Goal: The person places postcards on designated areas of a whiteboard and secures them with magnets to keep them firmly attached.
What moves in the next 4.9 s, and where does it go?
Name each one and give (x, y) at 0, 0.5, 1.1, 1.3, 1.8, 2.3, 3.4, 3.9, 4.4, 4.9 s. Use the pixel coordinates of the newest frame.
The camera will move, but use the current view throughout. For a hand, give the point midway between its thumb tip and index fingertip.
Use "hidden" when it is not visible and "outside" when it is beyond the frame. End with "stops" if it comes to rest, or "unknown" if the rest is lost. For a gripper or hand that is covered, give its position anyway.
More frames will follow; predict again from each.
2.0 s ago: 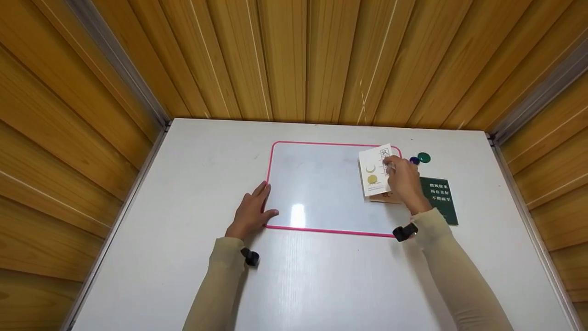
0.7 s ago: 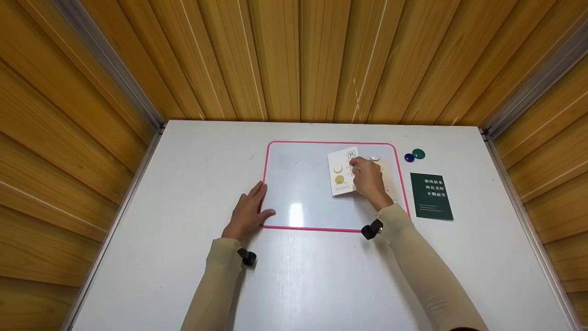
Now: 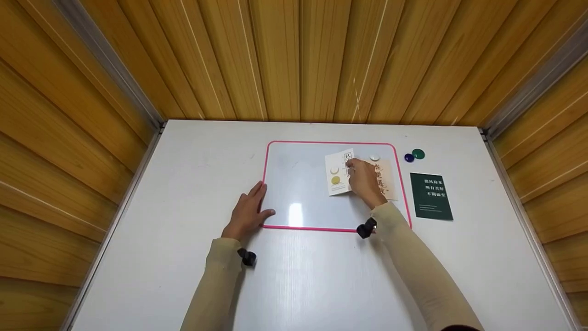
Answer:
right hand: (353, 170) (349, 176) (344, 180) (343, 182) (342, 183) (341, 182) (342, 181) (346, 179) (356, 167) (366, 163)

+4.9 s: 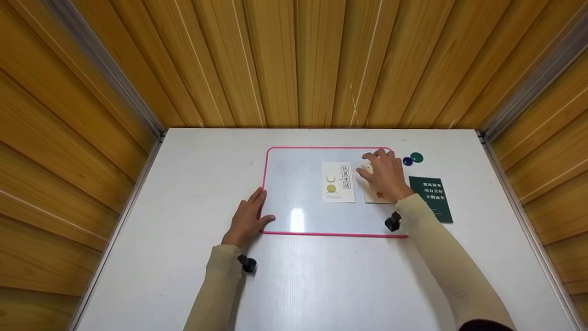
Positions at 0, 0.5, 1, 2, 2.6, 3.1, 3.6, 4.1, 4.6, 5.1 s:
right hand: (365, 167) (375, 159) (391, 153) (406, 157) (411, 161) (419, 163) (425, 165) stops

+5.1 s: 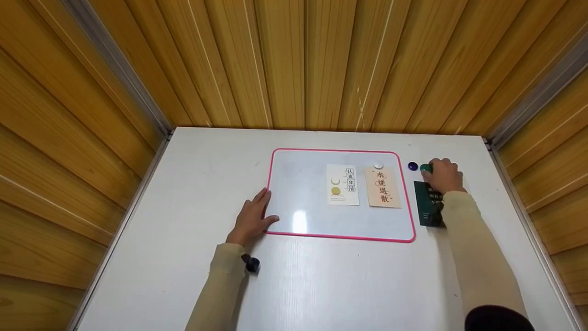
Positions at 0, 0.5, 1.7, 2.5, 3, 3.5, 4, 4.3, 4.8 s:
green round magnet: (426, 168) (428, 165) (416, 158) (399, 154) (387, 153) (376, 154) (365, 154) (359, 155) (350, 156)
right hand: (432, 172) (434, 168) (420, 162) (403, 158) (391, 157) (380, 159) (369, 159) (363, 159) (353, 161)

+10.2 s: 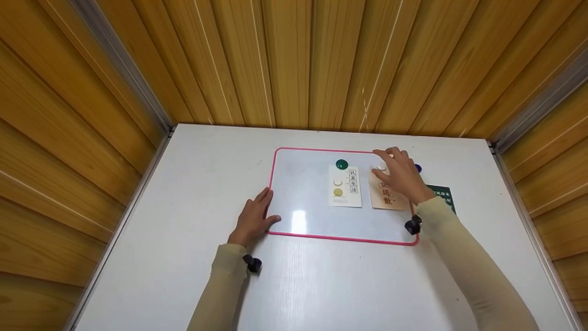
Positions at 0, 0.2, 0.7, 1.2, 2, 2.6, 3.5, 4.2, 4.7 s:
dark green postcard: (442, 198) (442, 198) (442, 198) (442, 198) (442, 198) (443, 210) stops
right hand: (378, 164) (386, 167) (412, 176) (432, 187) (449, 203) (445, 207) stops

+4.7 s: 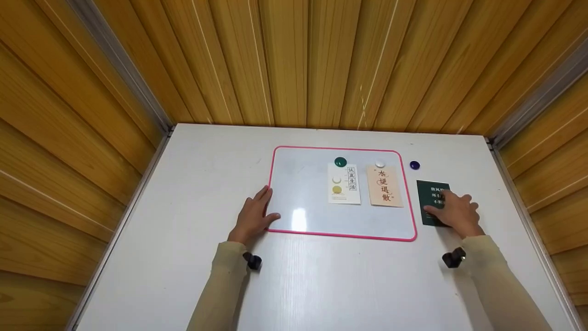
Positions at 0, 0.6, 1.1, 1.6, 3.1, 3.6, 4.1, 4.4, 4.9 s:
dark green postcard: (437, 203) (437, 203) (439, 202) (439, 198) (436, 187) (429, 183) (415, 179) (407, 176) (392, 174)
right hand: (440, 204) (442, 203) (455, 201) (456, 197) (454, 185) (446, 181) (433, 177) (425, 174) (410, 171)

